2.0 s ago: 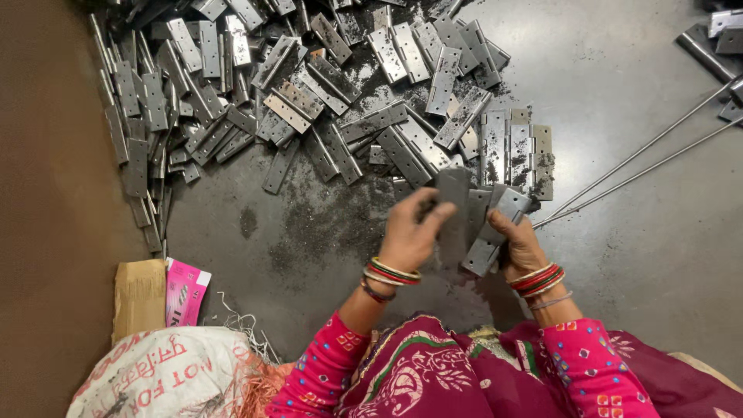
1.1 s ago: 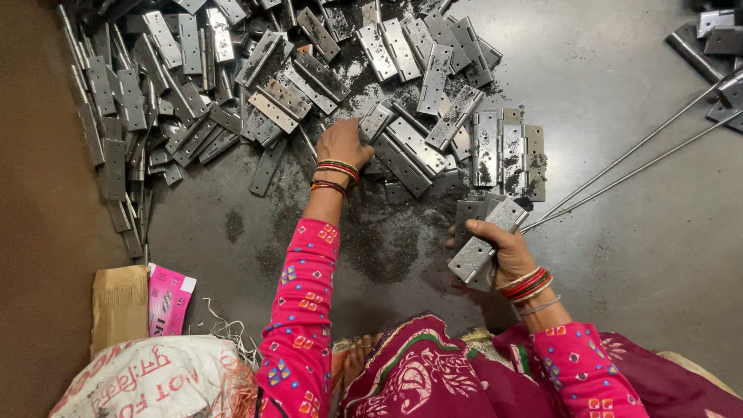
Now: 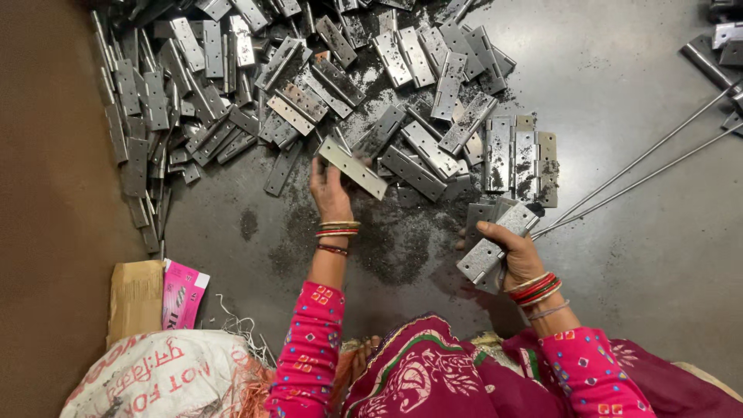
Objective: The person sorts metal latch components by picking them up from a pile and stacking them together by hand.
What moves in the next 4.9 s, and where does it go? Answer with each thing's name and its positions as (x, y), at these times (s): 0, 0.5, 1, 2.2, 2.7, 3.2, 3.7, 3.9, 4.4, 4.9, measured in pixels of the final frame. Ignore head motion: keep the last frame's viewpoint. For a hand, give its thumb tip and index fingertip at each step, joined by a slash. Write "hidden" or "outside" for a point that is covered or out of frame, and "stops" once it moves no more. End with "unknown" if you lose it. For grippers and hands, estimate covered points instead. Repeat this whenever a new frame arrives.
steel hinge: (353, 168) (471, 215) hidden hidden hidden hidden hidden hidden hidden hidden
steel hinge: (413, 173) (413, 173) (414, 179) (366, 176) (379, 193) hidden hidden hidden hidden hidden
steel hinge: (430, 150) (430, 150) (430, 150) (430, 150) (430, 150) (430, 150) (430, 150) (412, 151) (415, 163) (404, 191)
left hand: (336, 160)/(339, 155) (471, 213)/(471, 195) (416, 194)/(406, 184) (370, 188)/(364, 176) (387, 174)/(383, 171) (411, 172)/(415, 155) (402, 191)/(393, 182) (418, 162)/(400, 158) (409, 157)/(402, 142) (399, 181)/(395, 178)
right hand: (486, 228)/(477, 222) (500, 220)/(480, 209) (494, 225)/(476, 220) (488, 229)/(475, 221) (494, 224)/(477, 219) (505, 225)/(479, 218) (497, 229)/(475, 220) stops

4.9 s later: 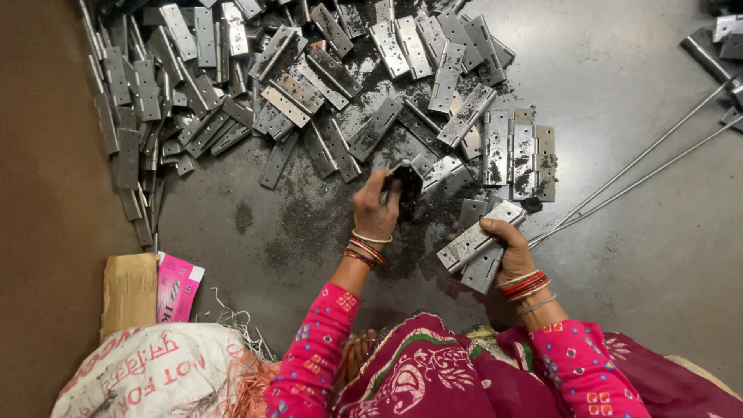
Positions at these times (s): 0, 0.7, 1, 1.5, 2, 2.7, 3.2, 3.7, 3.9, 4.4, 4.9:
stack of steel hinges: (482, 242) (485, 242) (489, 247) (483, 246) (482, 246) (482, 246) (529, 241) hidden hidden hidden hidden
steel hinge: (404, 186) (394, 194) (484, 241) hidden hidden hidden hidden hidden hidden hidden hidden
steel hinge: hidden hidden (402, 183) (407, 175) (383, 153) (351, 178) hidden hidden hidden hidden hidden
left hand: (396, 174)/(393, 171) (397, 175)/(404, 169) (463, 216)/(464, 204) (396, 197)/(389, 187) (373, 170)/(366, 167) (344, 173)/(357, 169) (554, 234)/(544, 202) (424, 197)/(415, 175) (413, 201)/(403, 182) (446, 182)/(427, 164) (411, 195)/(405, 186)
right hand: (489, 222)/(471, 216) (494, 222)/(473, 217) (505, 222)/(478, 208) (496, 227)/(463, 214) (494, 226)/(462, 216) (497, 227)/(465, 215) (546, 214)/(518, 202) outside outside (513, 220)/(516, 209) (499, 232)/(513, 214)

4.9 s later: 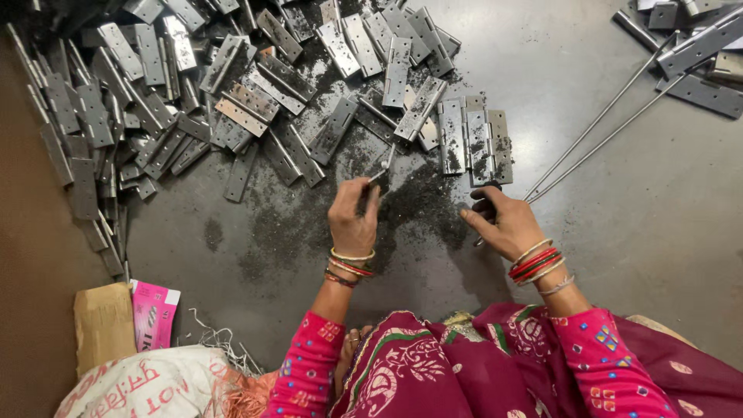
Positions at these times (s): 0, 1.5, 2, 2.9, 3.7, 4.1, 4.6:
steel hinge: (381, 172) (478, 211) (477, 205) hidden hidden hidden hidden
dark steel hinge: (333, 129) (334, 138) (372, 153) hidden hidden hidden hidden
steel hinge: hidden hidden (331, 125) (332, 114) (351, 150) (345, 145) (468, 195)
left hand: (374, 188)/(367, 180) (340, 147)/(331, 145) (369, 160)/(367, 156) (356, 127)/(337, 118) (342, 153)/(338, 154) (327, 149)/(324, 153) (459, 186)/(460, 171)
right hand: (464, 214)/(476, 195) (469, 205)/(468, 197) (466, 196)/(468, 187) (461, 212)/(459, 211) (458, 212)/(456, 210) (459, 211)/(457, 210) (491, 185)/(471, 183)

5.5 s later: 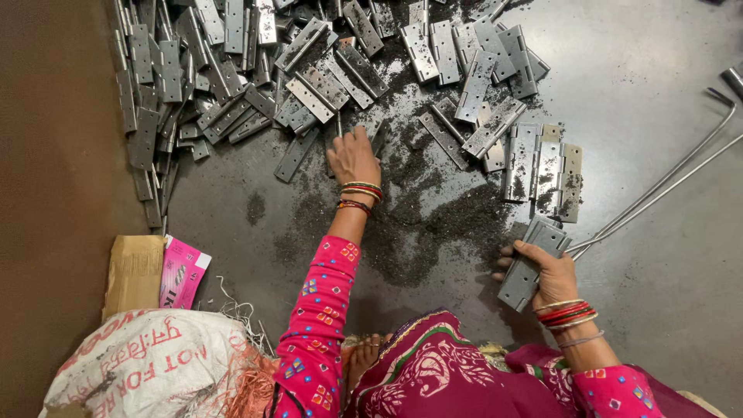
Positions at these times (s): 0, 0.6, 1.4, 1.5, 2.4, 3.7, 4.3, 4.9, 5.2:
stack of steel hinges: (532, 264) (532, 264) (527, 267) (526, 267) (525, 266) (542, 258) (559, 253) (648, 255) (613, 257)
steel hinge: (333, 131) (333, 131) (333, 131) (334, 130) (327, 151) hidden hidden hidden hidden
steel hinge: (493, 127) (493, 127) (493, 127) (493, 127) (493, 127) (511, 116) (468, 141) hidden hidden
brownish steel hinge: (567, 182) (567, 182) (567, 182) (567, 182) (567, 182) (567, 182) (567, 182) (567, 182) (559, 201)
left hand: (373, 156)/(359, 136) (368, 144)/(354, 142) (362, 145)/(342, 143) (345, 140)/(325, 137) (326, 150)/(321, 151) (503, 121)/(499, 119) (469, 148)/(466, 145) (562, 189)/(540, 167) (567, 175)/(552, 147)
right hand: (520, 243)/(516, 243) (520, 245)/(515, 243) (524, 245)/(517, 242) (524, 246)/(517, 243) (521, 245)/(516, 242) (551, 243)/(541, 228) (570, 241)/(553, 223) (677, 239)/(657, 215) (632, 239)/(611, 227)

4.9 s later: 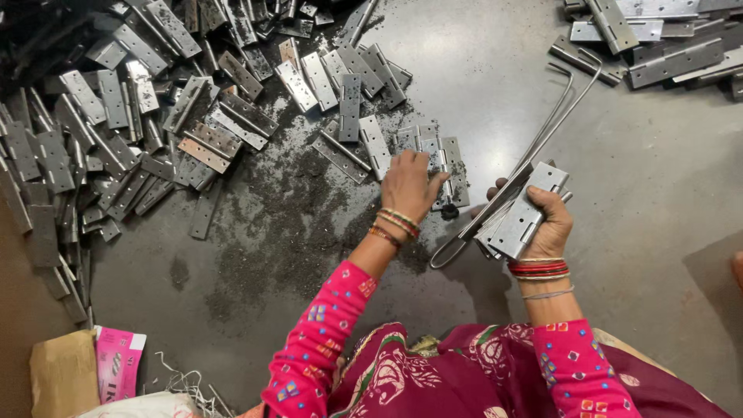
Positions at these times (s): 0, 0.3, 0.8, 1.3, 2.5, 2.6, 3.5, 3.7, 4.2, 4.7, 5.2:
stack of steel hinges: (519, 214) (503, 222) (489, 226) (507, 218) (500, 219) (501, 216) (489, 223) (486, 221) (482, 223) (471, 224) (476, 221)
brownish steel hinge: (453, 172) (455, 184) (454, 191) (435, 194) hidden hidden hidden hidden hidden hidden hidden
steel hinge: (407, 142) (407, 142) (407, 142) (407, 142) (407, 142) (409, 161) (378, 179) (370, 170) (382, 203) hidden hidden
steel hinge: hidden hidden hidden (430, 163) (430, 163) (430, 163) (430, 163) (430, 163) (430, 163) (435, 167) (394, 158)
left hand: (446, 174)/(424, 159) (453, 159)/(434, 138) (459, 160)/(439, 150) (431, 183)/(417, 168) (419, 150)/(396, 150) (420, 162)/(391, 148) (367, 183)/(362, 173) (360, 179)/(355, 166) (384, 179)/(386, 160) (436, 145)/(416, 144) (398, 161)/(392, 157)
right hand: (534, 194)/(518, 177) (511, 202)/(495, 196) (491, 207)/(486, 203) (517, 200)/(497, 188) (506, 202)/(487, 189) (510, 200)/(490, 188) (491, 205)/(468, 201) (490, 205)/(473, 196) (482, 205)/(465, 200) (487, 210)/(474, 199) (495, 206)/(481, 193)

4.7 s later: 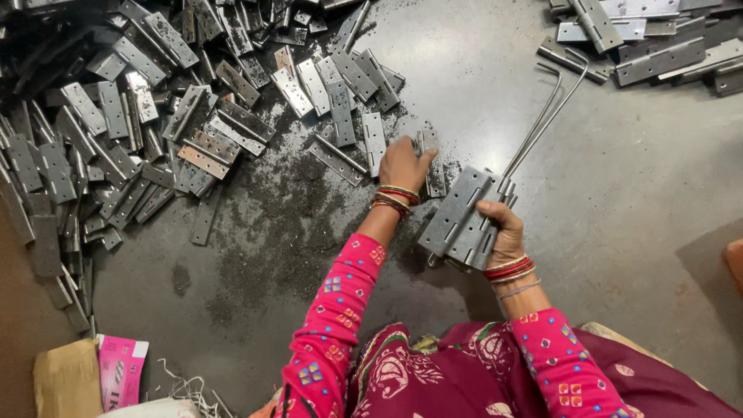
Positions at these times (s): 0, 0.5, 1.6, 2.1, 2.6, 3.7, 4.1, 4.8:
stack of steel hinges: (469, 219) (474, 217) (469, 220) (465, 222) (508, 226) (487, 227) (480, 228) (474, 229)
steel hinge: (432, 165) (391, 156) hidden hidden hidden hidden hidden hidden
steel hinge: (374, 143) (374, 143) (373, 129) (373, 127) (368, 146) hidden hidden hidden
left hand: (433, 144)/(413, 144) (396, 160)/(390, 156) (394, 144)/(368, 137) (387, 137)/(370, 135) (376, 150)/(372, 141) (401, 164)/(392, 158) (331, 137)/(307, 139) (333, 159)/(326, 147)
right hand: (485, 206)/(471, 195) (492, 201)/(478, 189) (490, 201)/(477, 197) (484, 204)/(469, 195) (537, 206)/(526, 200) (522, 206)/(504, 194) (510, 209)/(496, 198) (503, 207)/(489, 196)

